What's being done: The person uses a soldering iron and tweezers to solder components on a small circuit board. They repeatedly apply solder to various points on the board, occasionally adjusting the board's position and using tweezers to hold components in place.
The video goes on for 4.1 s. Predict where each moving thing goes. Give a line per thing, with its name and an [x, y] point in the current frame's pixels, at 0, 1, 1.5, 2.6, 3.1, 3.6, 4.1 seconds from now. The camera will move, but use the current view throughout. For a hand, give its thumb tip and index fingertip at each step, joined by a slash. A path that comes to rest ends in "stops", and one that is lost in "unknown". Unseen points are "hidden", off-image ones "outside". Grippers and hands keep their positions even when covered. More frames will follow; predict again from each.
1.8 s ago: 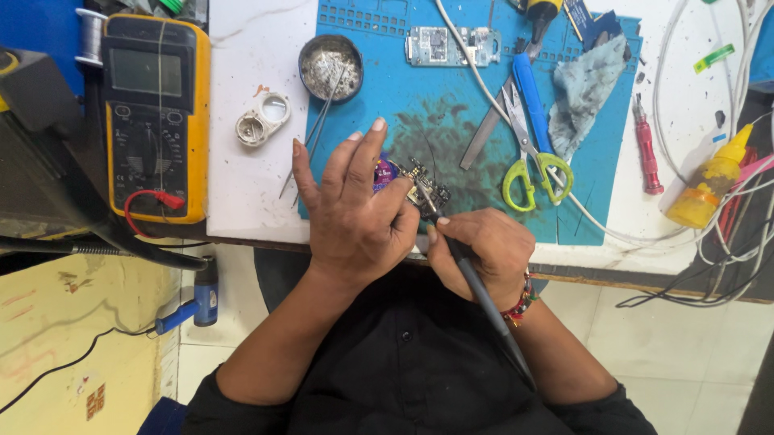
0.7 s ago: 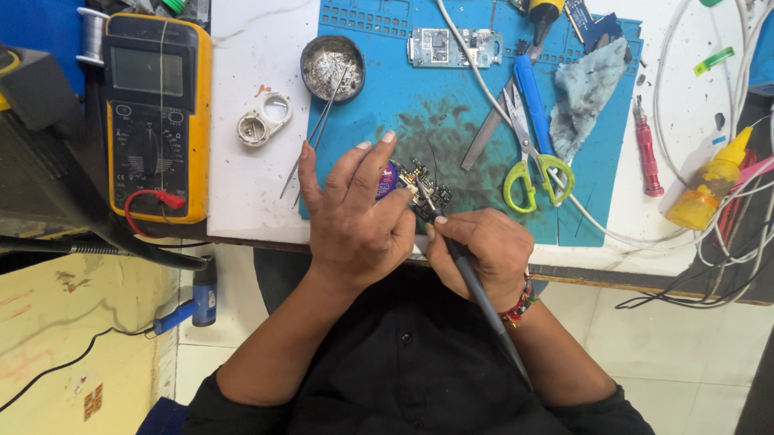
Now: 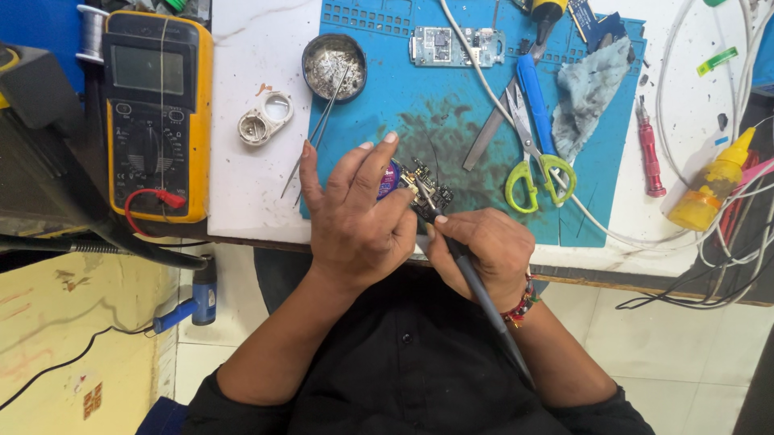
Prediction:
purple desoldering wick spool: [381, 179] [380, 179] [381, 179] [385, 178] [387, 194] [377, 217] [376, 166]
left hand: [402, 200]/[402, 198] [402, 201]/[402, 199] [403, 202]/[403, 200] [401, 187]/[382, 146] [403, 204]/[395, 173] [400, 216]/[385, 184] [398, 195]/[398, 190]

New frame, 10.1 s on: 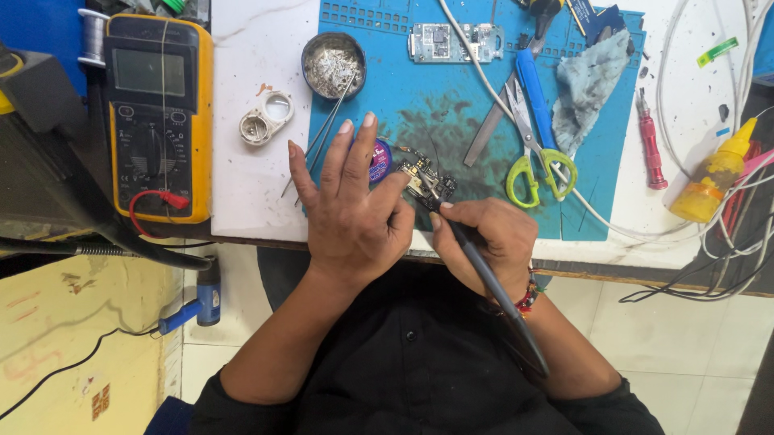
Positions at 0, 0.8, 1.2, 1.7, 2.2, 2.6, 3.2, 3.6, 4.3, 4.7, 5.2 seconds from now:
grey soldering iron: [481, 267] [482, 265] [481, 264] [483, 265] [479, 264] [486, 258] [482, 269] [528, 263] [557, 292] [507, 267] [491, 258]
small circuit board: [424, 180] [425, 180] [424, 181] [425, 182] [425, 180] [424, 181] [428, 171] [422, 180] [411, 177] stops
left hand: [399, 195]/[402, 184] [400, 194]/[404, 185] [399, 195]/[404, 184] [399, 195]/[404, 184] [399, 195]/[404, 182] [399, 192]/[400, 182] [400, 197]/[396, 181] [446, 207]/[396, 159] [433, 199]/[394, 164] [417, 200]/[395, 166] [414, 204]/[399, 192]
right hand: [437, 218]/[449, 213] [437, 216]/[449, 208] [435, 216]/[447, 205] [438, 218]/[448, 210] [433, 217]/[445, 208] [441, 211]/[456, 198] [441, 217]/[448, 198] [499, 216]/[504, 202] [504, 240]/[505, 235] [467, 226]/[478, 216] [449, 216]/[462, 211]

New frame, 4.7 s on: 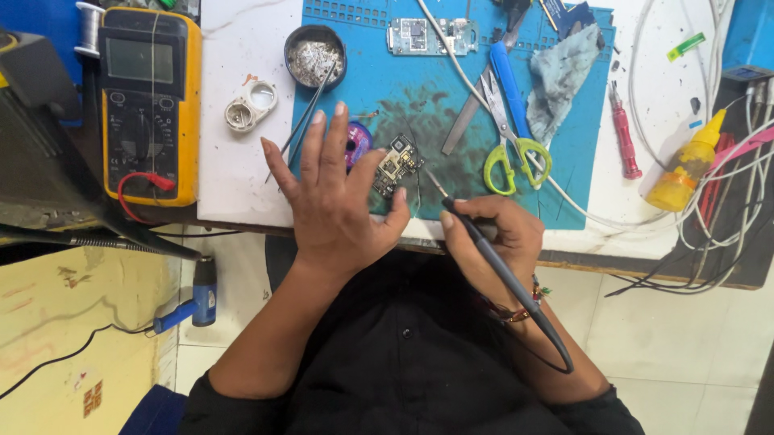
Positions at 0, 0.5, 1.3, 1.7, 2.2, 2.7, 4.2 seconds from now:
grey soldering iron: [490, 254] [474, 245] [474, 243] [477, 247] [470, 248] [469, 251] [477, 253]
left hand: [401, 190]/[379, 157] [398, 194]/[383, 183] stops
right hand: [450, 215]/[461, 205] [433, 206]/[445, 200] [435, 204]/[445, 199] [437, 207]/[450, 203] [431, 210]/[441, 205] [425, 214]/[436, 207] [433, 206]/[444, 203]

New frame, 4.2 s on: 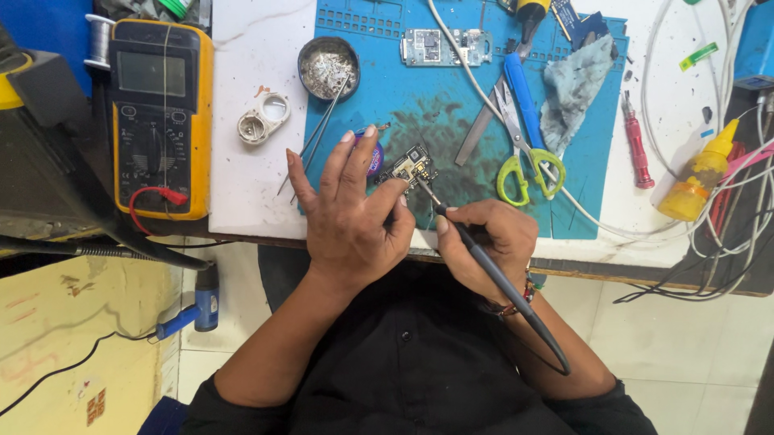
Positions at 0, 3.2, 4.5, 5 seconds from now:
grey soldering iron: [489, 265] outside hidden hidden
purple desoldering wick spool: [369, 158] [369, 158] [391, 121] [392, 111]
metal tweezers: [313, 135] [313, 135] [520, 231] [513, 231]
left hand: [402, 199]/[398, 191] [321, 180]/[291, 151] [406, 151]/[376, 85] [355, 96]/[307, 34]
right hand: [444, 217]/[456, 214] [334, 46]/outside [482, 206]/[494, 195] [479, 204]/[495, 189]

